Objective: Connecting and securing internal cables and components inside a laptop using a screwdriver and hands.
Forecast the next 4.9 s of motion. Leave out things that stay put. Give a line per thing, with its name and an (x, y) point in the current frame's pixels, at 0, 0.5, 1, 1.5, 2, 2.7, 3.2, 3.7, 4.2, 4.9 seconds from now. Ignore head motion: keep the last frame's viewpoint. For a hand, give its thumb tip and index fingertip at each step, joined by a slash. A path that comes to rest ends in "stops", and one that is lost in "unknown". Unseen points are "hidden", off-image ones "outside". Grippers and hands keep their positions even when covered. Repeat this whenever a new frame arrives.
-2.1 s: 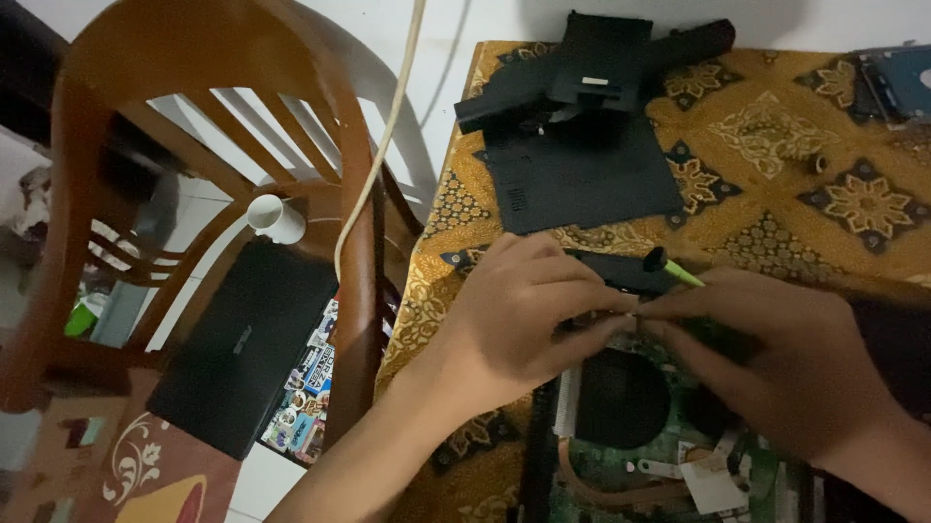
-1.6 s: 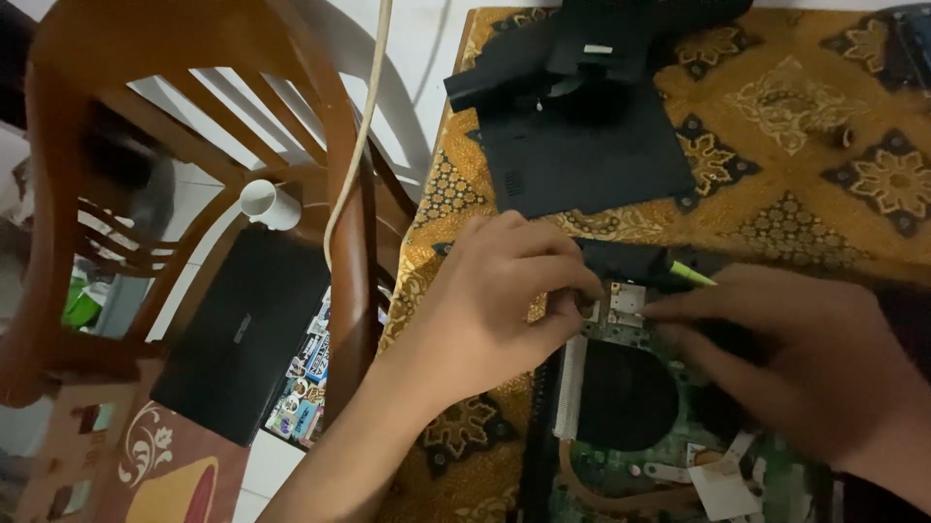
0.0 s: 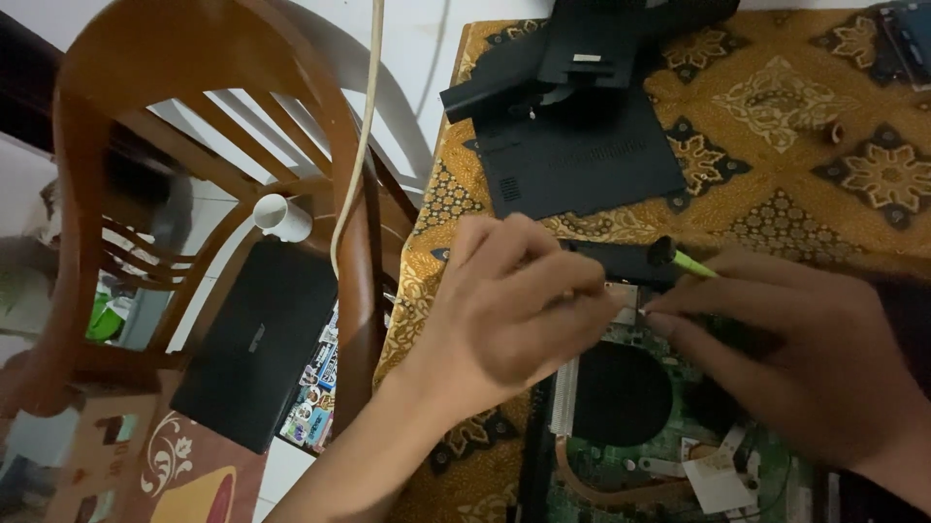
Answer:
green screwdriver with black cap: (698, 269) (704, 264) (695, 281) (676, 284) (679, 282) (663, 289) (659, 299) (652, 308) (677, 292) (701, 295)
left hand: (620, 287)/(614, 299) (618, 302)/(627, 276) (618, 303)/(617, 307) (606, 313)/(610, 302) (611, 312)/(618, 304) (552, 287)/(586, 307) (551, 292)/(585, 306) (574, 298)/(573, 315) (571, 307)/(593, 306) (574, 305)/(588, 310)
right hand: (666, 335)/(652, 303) (671, 331)/(654, 305) (670, 342)/(644, 298) (658, 342)/(631, 308) (664, 338)/(634, 297) (657, 348)/(631, 308) (662, 359)/(627, 303) (667, 360)/(621, 312) (663, 357)/(634, 309) (699, 370)/(668, 325)

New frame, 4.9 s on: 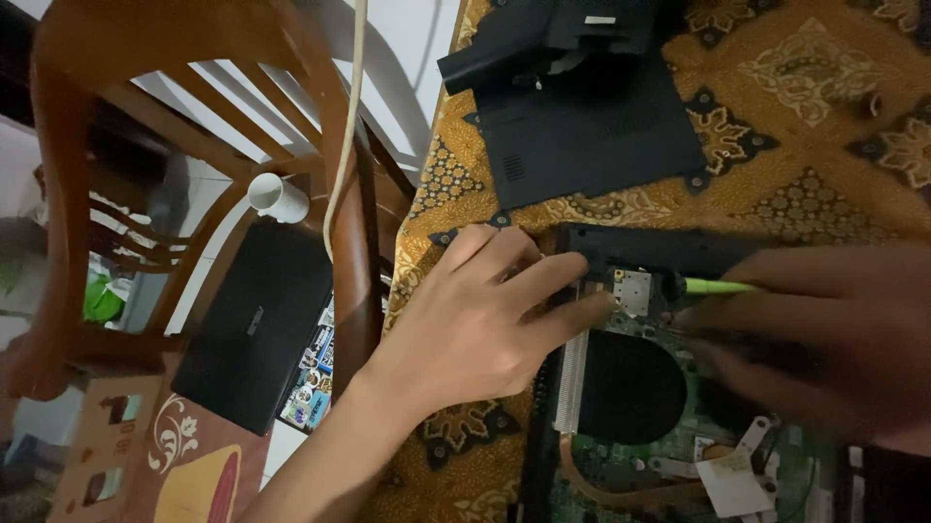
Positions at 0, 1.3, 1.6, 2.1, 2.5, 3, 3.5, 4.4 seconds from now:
green screwdriver with black cap: (719, 286) (727, 262) (733, 259) (719, 265) (706, 276) (698, 241) (690, 227) (724, 223)
left hand: (582, 298)/(597, 304) (564, 291)/(609, 276) (575, 287)/(607, 277) (576, 284)/(608, 278) (574, 281)/(605, 277) (584, 280)/(607, 276) (547, 263)/(600, 262) (656, 267)/(654, 255)
right hand: (714, 366)/(682, 317) (721, 330)/(686, 283) (731, 338)/(696, 279) (703, 332)/(668, 283) (698, 346)/(664, 292) (672, 304)/(658, 273) (670, 290)/(650, 262) (692, 293)/(663, 241)

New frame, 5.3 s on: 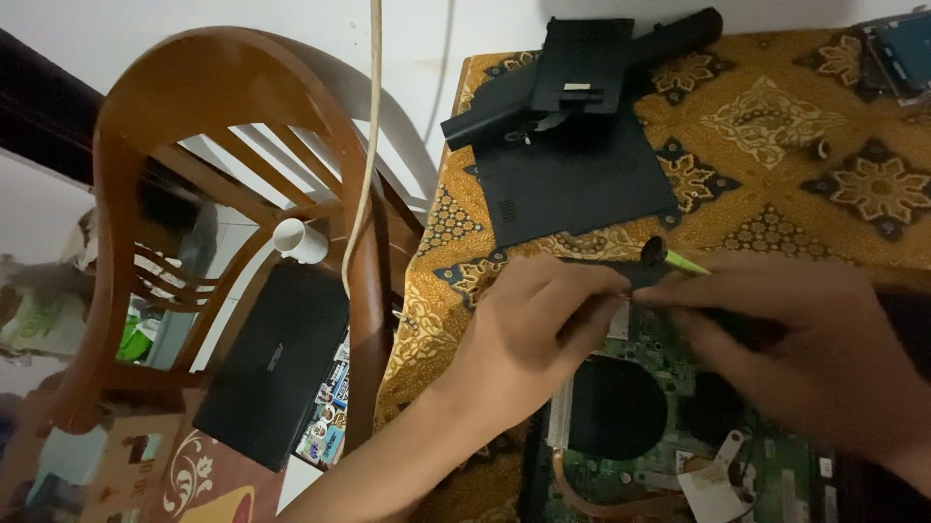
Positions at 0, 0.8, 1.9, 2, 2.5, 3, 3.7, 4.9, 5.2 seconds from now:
green screwdriver with black cap: (688, 264) (672, 271) (688, 262) (695, 253) (694, 250) (717, 229) (704, 239) (705, 254) (695, 255)
thin black antenna cable: hidden (616, 295) (628, 298) (637, 297) (665, 293) (674, 291) (653, 280) (661, 293) (663, 300)
left hand: (617, 300)/(621, 279) (602, 287)/(605, 277) (616, 310)/(616, 283) (617, 315)/(616, 283) (610, 296)/(610, 281) (598, 290)/(597, 280) (576, 269)/(560, 254) (528, 243)/(510, 248) (527, 243)/(511, 247)
right hand: (678, 315)/(640, 286) (662, 327)/(633, 298) (677, 317)/(649, 291) (676, 312)/(652, 281) (682, 310)/(656, 271) (710, 292)/(687, 270) (709, 307)/(681, 274) (697, 326)/(673, 300) (690, 328)/(665, 297)

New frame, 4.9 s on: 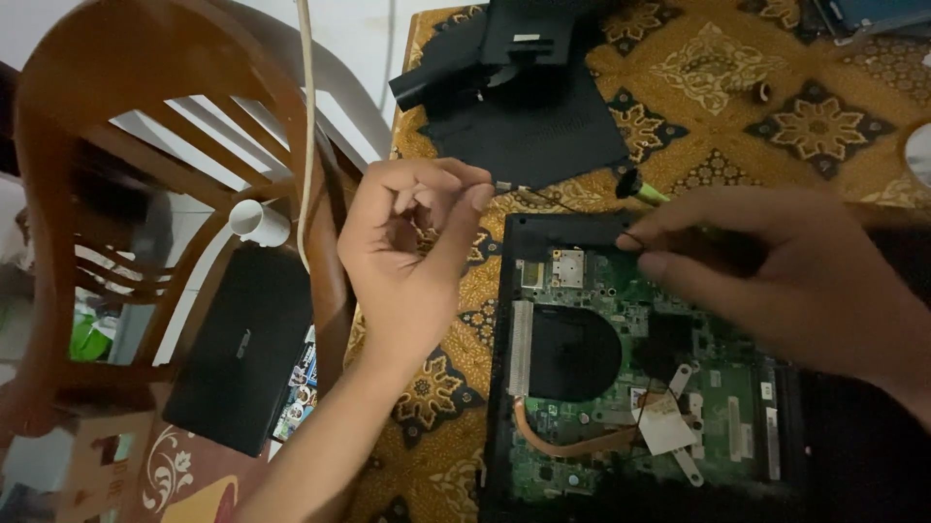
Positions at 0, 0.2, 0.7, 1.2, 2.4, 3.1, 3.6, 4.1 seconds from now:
green screwdriver with black cap: (656, 196) (647, 198) (732, 263) (893, 316) outside (892, 275) (833, 253) (750, 263)
thin black antenna cable: (604, 222) (607, 229) (662, 294) (681, 307) (740, 371) (744, 359) (745, 324) (707, 297)
left hand: (478, 190)/(457, 193) (478, 190)/(458, 193) (536, 244)/(517, 212) (585, 309)/(605, 311) (624, 402)/(706, 439) (728, 418)/(676, 458) outside (605, 280)/(605, 256)
right hand: (651, 268)/(628, 245) (644, 270)/(620, 242) (737, 349)/(720, 331) (899, 395)/(905, 385) (833, 343)/(842, 322) (814, 325)/(823, 314) (789, 309)/(791, 302) (758, 328)/(725, 286)

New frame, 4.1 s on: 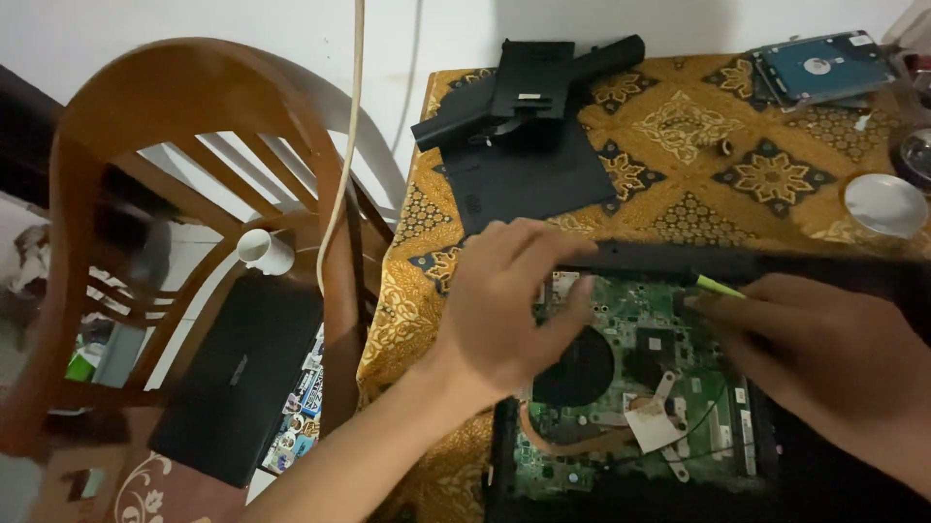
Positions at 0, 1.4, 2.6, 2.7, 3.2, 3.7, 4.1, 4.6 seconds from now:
green screwdriver with black cap: (720, 288) (618, 257) (594, 249) (592, 248) (605, 241) (613, 240) (617, 243) (607, 243)
thin black antenna cable: (684, 312) (582, 281) hidden hidden (558, 264) stops
left hand: (598, 283)/(597, 264) (570, 284)/(576, 277) (500, 263)/(538, 262) (497, 263)/(537, 261) (520, 276)/(553, 269) (550, 280)/(554, 276) (549, 281)/(552, 275) (552, 277)/(548, 260)
right hand: (730, 345)/(700, 307) (616, 314)/(597, 284) (600, 289)/(583, 274) (604, 288)/(580, 269) (609, 288)/(587, 266) (608, 294)/(591, 272) (613, 299)/(591, 275) (602, 300)/(583, 276)

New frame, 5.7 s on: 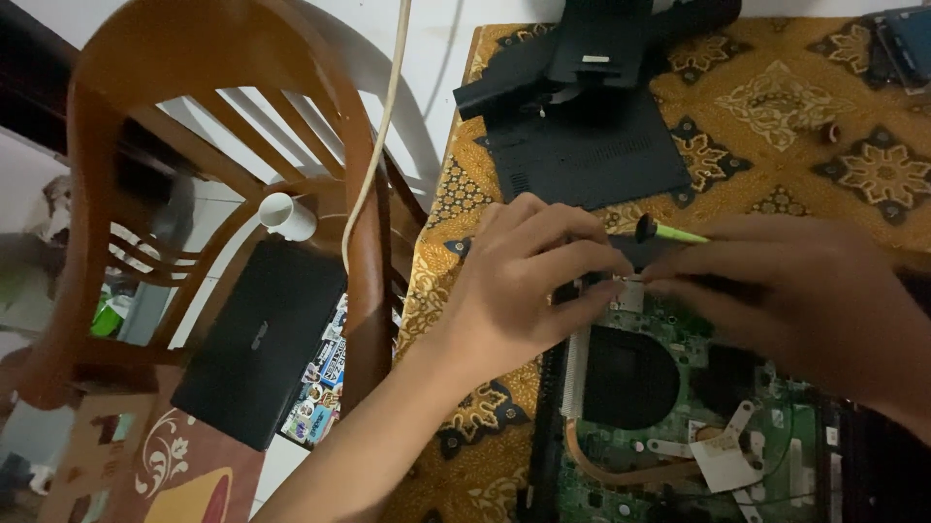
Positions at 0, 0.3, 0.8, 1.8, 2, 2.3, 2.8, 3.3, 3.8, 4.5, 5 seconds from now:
green screwdriver with black cap: (682, 235) (685, 231) (682, 237) (669, 240) (672, 240) (663, 289) (701, 239) (684, 240) (665, 248) (657, 245) (659, 238)
left hand: (622, 273)/(619, 271) (631, 272)/(618, 282) (635, 273)/(624, 268) (635, 285)/(633, 280) (639, 279)/(637, 291) (625, 294)/(626, 329) (641, 286)/(635, 260) (646, 268)/(652, 279) (631, 294)/(630, 288) (570, 276)/(607, 275) (575, 259)/(594, 263)
right hand: (674, 300)/(653, 275) (672, 300)/(651, 276) (673, 302)/(648, 269) (653, 302)/(646, 275) (661, 304)/(648, 270) (674, 338)/(647, 283) (674, 305)/(665, 274) (665, 307)/(652, 278) (656, 306)/(643, 278) (651, 301)/(633, 278) (649, 292)/(633, 274)

